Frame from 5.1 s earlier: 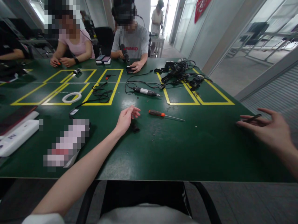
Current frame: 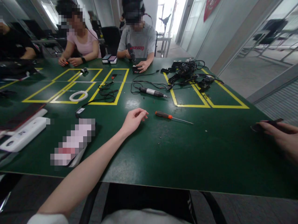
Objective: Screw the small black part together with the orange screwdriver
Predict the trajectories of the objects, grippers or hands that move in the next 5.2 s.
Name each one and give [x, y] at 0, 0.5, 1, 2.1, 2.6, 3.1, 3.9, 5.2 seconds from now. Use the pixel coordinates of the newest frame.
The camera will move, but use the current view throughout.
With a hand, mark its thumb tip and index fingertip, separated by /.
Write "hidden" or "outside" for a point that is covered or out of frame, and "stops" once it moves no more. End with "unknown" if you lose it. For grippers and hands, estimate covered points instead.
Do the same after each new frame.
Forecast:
small black mount part: [264, 125] [265, 128] [269, 131] [269, 131] [269, 131] [269, 131] [266, 132] [266, 132]
left hand: [147, 112]/[148, 116] [147, 112]/[148, 116] [147, 112]/[149, 116] [147, 112]/[149, 116] [149, 114]/[150, 117] [151, 117]/[152, 120] stops
right hand: [255, 128]/[276, 131] [255, 129]/[261, 127] [263, 112]/[282, 105] [170, 129]/[172, 131] [219, 122]/[221, 119] unknown

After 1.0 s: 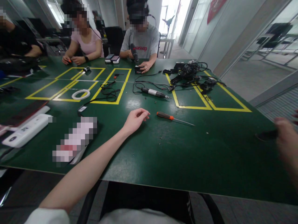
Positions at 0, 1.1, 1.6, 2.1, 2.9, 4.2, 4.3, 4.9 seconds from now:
left hand: [148, 112]/[149, 116] [148, 112]/[149, 116] [149, 114]/[150, 118] [152, 117]/[153, 120] stops
right hand: [263, 115]/[282, 109] [170, 129]/[172, 132] [219, 124]/[221, 120] unknown

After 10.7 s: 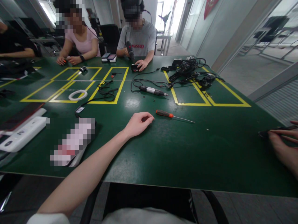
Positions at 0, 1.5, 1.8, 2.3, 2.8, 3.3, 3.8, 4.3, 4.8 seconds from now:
orange and black screwdriver: [171, 115] [171, 115] [171, 115] [171, 115] [170, 116] [183, 103] [174, 109] [176, 113] [172, 115]
small black mount part: [270, 133] [239, 138] [175, 136] [152, 134] [153, 135] [161, 130] [160, 131] stops
left hand: [152, 118]/[153, 122] [153, 119]/[154, 122] [159, 127]/[159, 126] [150, 139]/[163, 131] [155, 145]/[159, 138] [164, 142]/[160, 131] [163, 143]/[159, 134] [163, 142]/[159, 134] [163, 142]/[156, 134]
right hand: [266, 132]/[272, 136] [227, 138]/[244, 134] [169, 141]/[173, 133] [170, 116]/[171, 113] [167, 117]/[162, 115] [179, 103]/[181, 76] [167, 116]/[166, 107] [172, 120]/[169, 113] [167, 122]/[164, 118]

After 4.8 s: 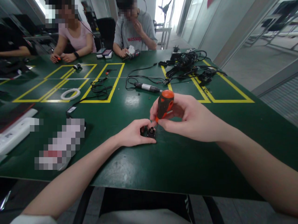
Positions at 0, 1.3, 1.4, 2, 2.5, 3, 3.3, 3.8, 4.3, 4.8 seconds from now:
orange and black screwdriver: [159, 116] [164, 120] [163, 119] [164, 120] [164, 121] [163, 120] [163, 119] [160, 120] [163, 120] [166, 123]
left hand: [157, 142]/[150, 134] [149, 140]/[149, 132] [149, 140]/[150, 131] [148, 140]/[150, 131] [149, 140]/[149, 131] [149, 141]/[149, 131] [150, 141]/[149, 132] [147, 141]/[154, 126] [150, 143]/[154, 128] [153, 146]/[153, 131]
right hand: [157, 123]/[153, 118] [156, 126]/[159, 123] [158, 127]/[159, 124] [160, 129]/[156, 124] [159, 129]/[156, 124] [157, 129]/[154, 125] [156, 126]/[156, 126] [154, 127]/[155, 127] [156, 128]/[159, 127] [156, 131]/[156, 127]

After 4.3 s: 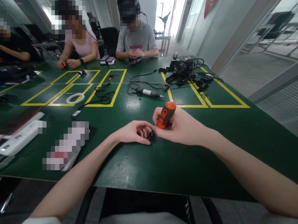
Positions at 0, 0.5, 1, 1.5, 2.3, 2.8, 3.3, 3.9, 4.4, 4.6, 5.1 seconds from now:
left hand: [150, 146]/[154, 131] [153, 148]/[153, 135] [154, 148]/[153, 136] [154, 148]/[151, 138] [154, 144]/[153, 135] [154, 145]/[153, 136] [153, 145]/[152, 136] [151, 142]/[149, 135] [151, 142]/[151, 134] stops

